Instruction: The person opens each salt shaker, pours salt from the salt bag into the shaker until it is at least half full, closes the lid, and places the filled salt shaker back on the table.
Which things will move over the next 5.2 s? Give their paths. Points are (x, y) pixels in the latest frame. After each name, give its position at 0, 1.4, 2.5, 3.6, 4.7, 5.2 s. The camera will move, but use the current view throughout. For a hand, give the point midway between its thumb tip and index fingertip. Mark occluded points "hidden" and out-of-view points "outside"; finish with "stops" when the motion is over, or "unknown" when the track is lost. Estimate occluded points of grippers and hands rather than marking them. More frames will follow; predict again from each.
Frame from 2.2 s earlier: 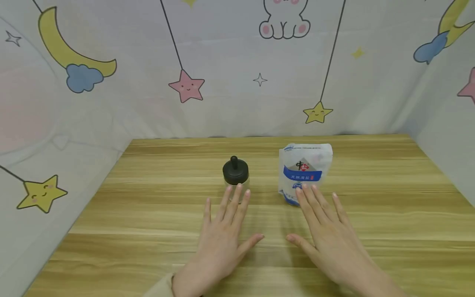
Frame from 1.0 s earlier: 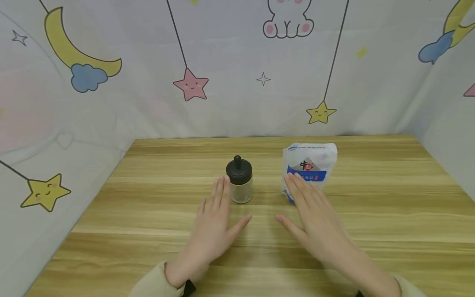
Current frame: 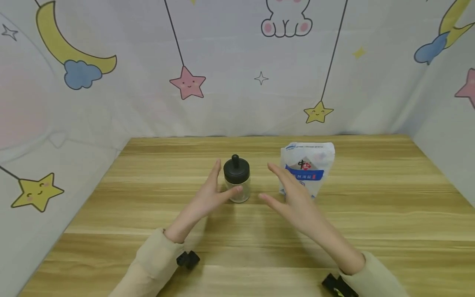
left hand: (226, 172) (238, 174) stops
right hand: (259, 178) (237, 168) (227, 167) stops

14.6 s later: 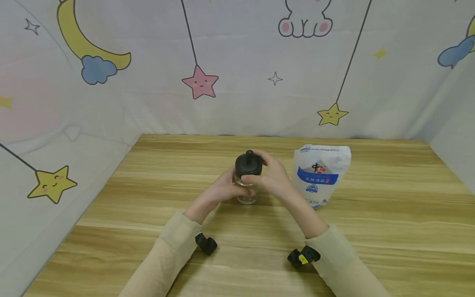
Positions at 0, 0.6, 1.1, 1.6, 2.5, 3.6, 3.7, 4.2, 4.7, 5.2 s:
black shaker lid with knob: (249, 164) (255, 165) (258, 174) (266, 185) (273, 208) (276, 231) (275, 233) (274, 237) stops
right hand: (241, 164) (247, 165) (249, 174) (257, 183) (266, 206) (268, 230) (268, 231) (267, 236) stops

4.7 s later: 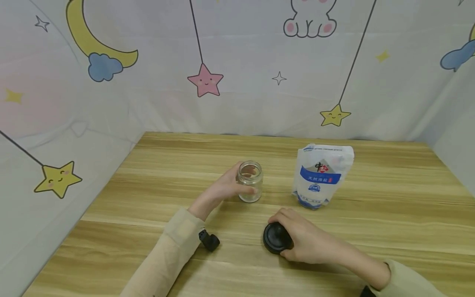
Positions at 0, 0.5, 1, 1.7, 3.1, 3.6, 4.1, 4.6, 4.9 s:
left hand: (252, 178) (252, 177) (250, 170) (255, 166) (277, 161) (287, 163) (293, 163) (296, 163) (300, 164)
right hand: (269, 237) (271, 237) (272, 228) (283, 210) (317, 207) (327, 206) (330, 201) (322, 192) (317, 187)

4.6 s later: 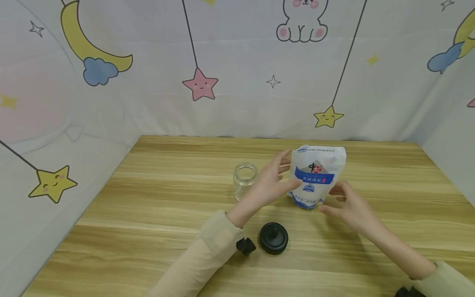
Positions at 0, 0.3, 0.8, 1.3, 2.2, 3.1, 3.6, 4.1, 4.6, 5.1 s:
white and blue salt bag: (315, 177) (315, 177) (315, 177) (315, 177) (315, 178) (317, 175) (316, 172) (314, 171) (308, 170) (304, 169)
left hand: (290, 165) (294, 165) (296, 169) (297, 172) (299, 178) (300, 175) (301, 175) (301, 176) (297, 176) (294, 177)
right hand: (317, 192) (312, 187) (306, 189) stops

